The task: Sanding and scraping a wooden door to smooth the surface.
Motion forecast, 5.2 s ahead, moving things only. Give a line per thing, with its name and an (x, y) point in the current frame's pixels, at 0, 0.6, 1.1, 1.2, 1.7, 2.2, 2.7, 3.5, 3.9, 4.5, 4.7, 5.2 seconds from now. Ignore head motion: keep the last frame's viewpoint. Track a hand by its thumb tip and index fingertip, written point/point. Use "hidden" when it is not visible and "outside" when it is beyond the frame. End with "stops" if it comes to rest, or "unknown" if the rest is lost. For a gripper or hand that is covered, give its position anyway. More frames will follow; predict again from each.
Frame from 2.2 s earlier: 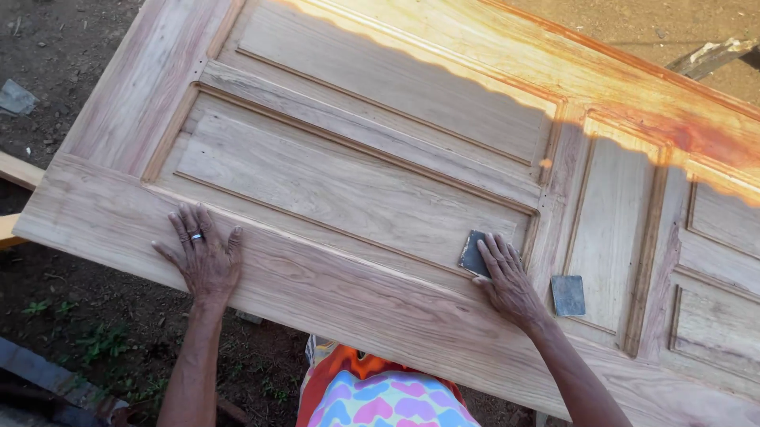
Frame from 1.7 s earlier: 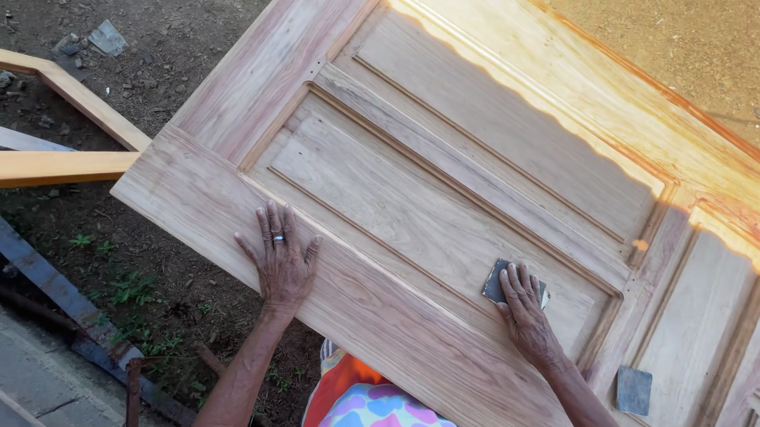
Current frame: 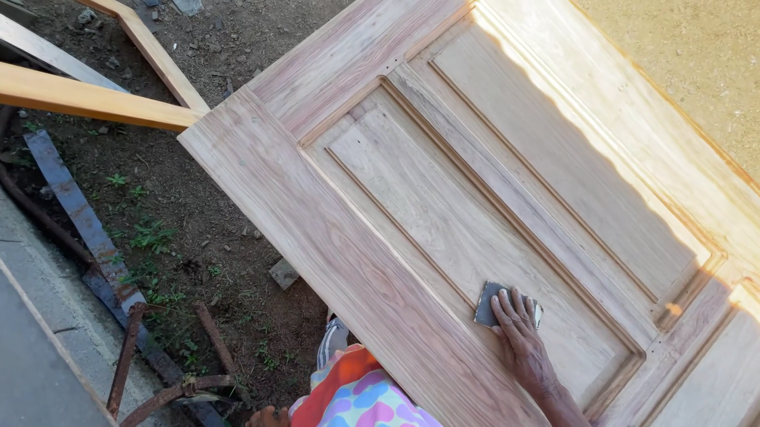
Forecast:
dark gray sandpaper pad: (505, 307) (426, 225) (399, 176) (390, 161) (395, 170) (504, 326) (417, 229) (357, 154) (406, 215) (490, 269) (472, 234) (411, 162)
left hand: (277, 410)/(260, 408) (275, 403)/(251, 408) (274, 394)/(253, 397) (269, 390)/(249, 395) (268, 373)/(252, 376) (301, 325)/(306, 321) (326, 301)/(324, 289) (336, 305)/(329, 292) (330, 295)/(301, 270) (322, 301)/(295, 271) (324, 300)/(297, 272) (329, 297)/(304, 276)
right hand: (494, 325)/(494, 297) (416, 244)/(416, 216) (389, 193)/(388, 166) (381, 176)/(381, 150) (388, 190)/(388, 164) (495, 342)/(494, 318) (411, 247)/(407, 222) (350, 172)/(346, 147) (402, 233)/(400, 208) (485, 291)/(485, 262) (466, 255)/(466, 226) (406, 181)/(405, 154)

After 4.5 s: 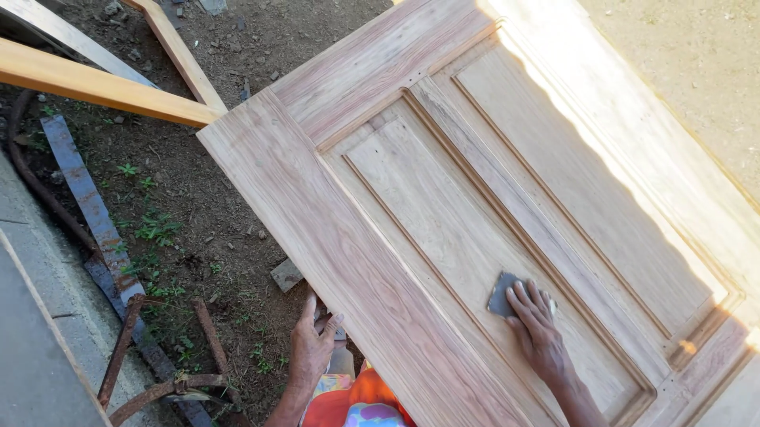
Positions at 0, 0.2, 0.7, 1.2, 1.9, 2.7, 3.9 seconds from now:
dark gray sandpaper pad: (517, 298) (500, 260) (442, 181) (407, 133) (534, 316) (452, 189) (502, 313)
left hand: (341, 317)/(313, 284) (342, 316)/(315, 284) (348, 314)/(322, 289) (351, 321)/(322, 288) (344, 316)/(316, 284) (353, 320)/(326, 291) (306, 249)/(272, 237)
right hand: (509, 319)/(512, 290) (492, 281)/(494, 251) (435, 200)/(436, 172) (399, 150)/(407, 124) (525, 337)/(538, 315) (442, 206)/(450, 183) (495, 337)/(502, 313)

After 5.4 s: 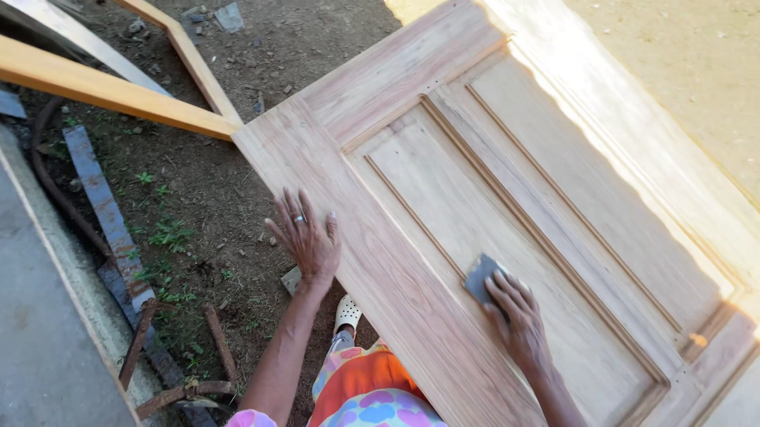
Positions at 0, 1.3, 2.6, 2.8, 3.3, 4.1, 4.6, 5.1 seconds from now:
dark gray sandpaper pad: (490, 281) (411, 148) (400, 164) (388, 150) (386, 156) (406, 173) (414, 133) (419, 134)
right hand: (487, 306)/(491, 280) (405, 166)/(411, 144) (392, 182)/(398, 164) (379, 169)/(385, 151) (381, 180)/(372, 158) (395, 195)/(394, 176) (403, 150)/(407, 133) (409, 151)/(413, 136)

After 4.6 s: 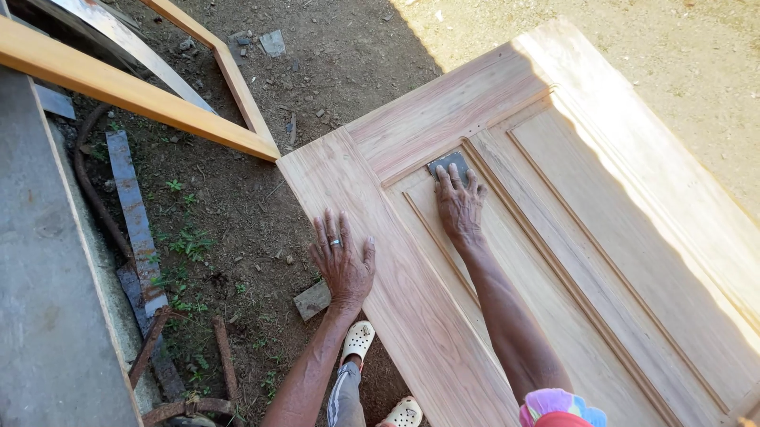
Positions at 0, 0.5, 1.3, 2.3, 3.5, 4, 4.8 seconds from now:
dark gray sandpaper pad: (450, 170) (455, 171) (447, 170) (552, 309) (447, 173) (575, 395) (473, 224)
right hand: (438, 185)/(443, 170) (444, 187)/(449, 172) (436, 189)/(436, 170) (539, 330)/(554, 305) (438, 190)/(447, 170) (566, 420)/(572, 389) (471, 244)/(469, 221)

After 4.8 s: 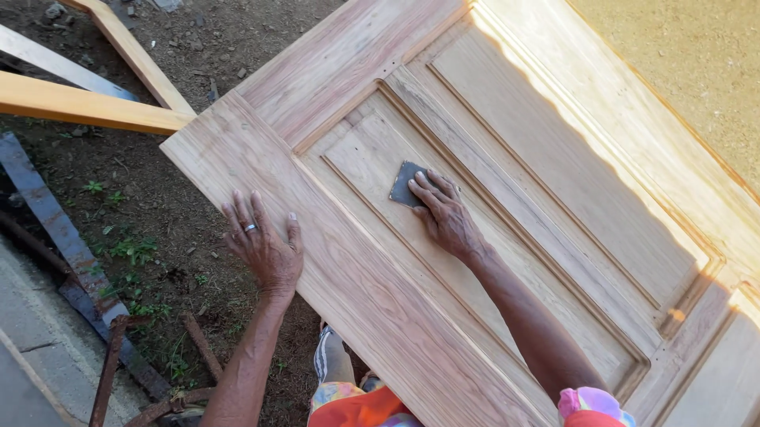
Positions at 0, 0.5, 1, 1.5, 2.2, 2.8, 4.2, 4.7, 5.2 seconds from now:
dark gray sandpaper pad: (414, 186) (394, 178) (549, 320) (493, 276) (457, 242) (500, 290) (494, 303) (530, 345) (574, 389)
left hand: (291, 216)/(251, 193) (288, 217)/(248, 192) (311, 202)/(294, 175) (470, 280)/(508, 274) (424, 261)/(459, 263) (472, 303)/(500, 316) (471, 308)/(487, 324) (505, 349)/(521, 375) (551, 401)/(569, 420)
right hand: (415, 209)/(411, 183) (397, 201)/(398, 176) (540, 342)/(550, 317) (477, 295)/(488, 280) outside outside outside outside outside

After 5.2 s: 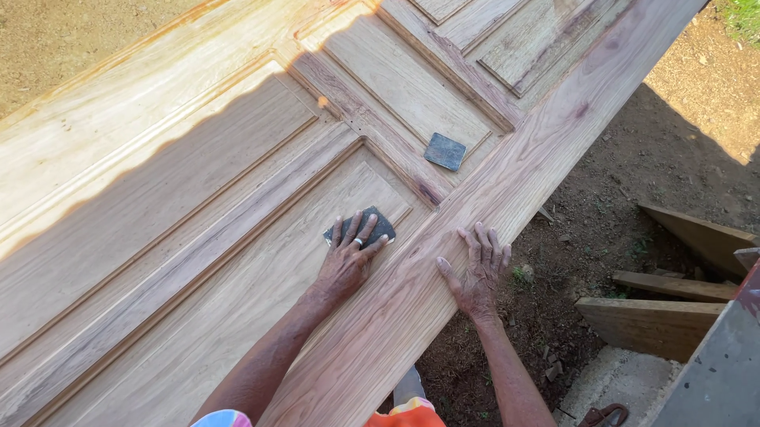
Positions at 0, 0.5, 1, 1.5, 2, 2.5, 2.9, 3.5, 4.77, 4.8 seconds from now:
dark gray sandpaper pad: (361, 231) (381, 205) (209, 349) (302, 227) (345, 190) (351, 197) (236, 312) (315, 215) (284, 270) (289, 266)
left hand: (372, 254)/(387, 240) (394, 222)/(404, 208) (221, 374)/(234, 344) (299, 254)/(326, 226) (348, 210)/(370, 188) (358, 218)/(372, 198) (251, 338)/(244, 307) (332, 231)/(327, 203) (296, 291)/(300, 262) (300, 285)/(306, 257)

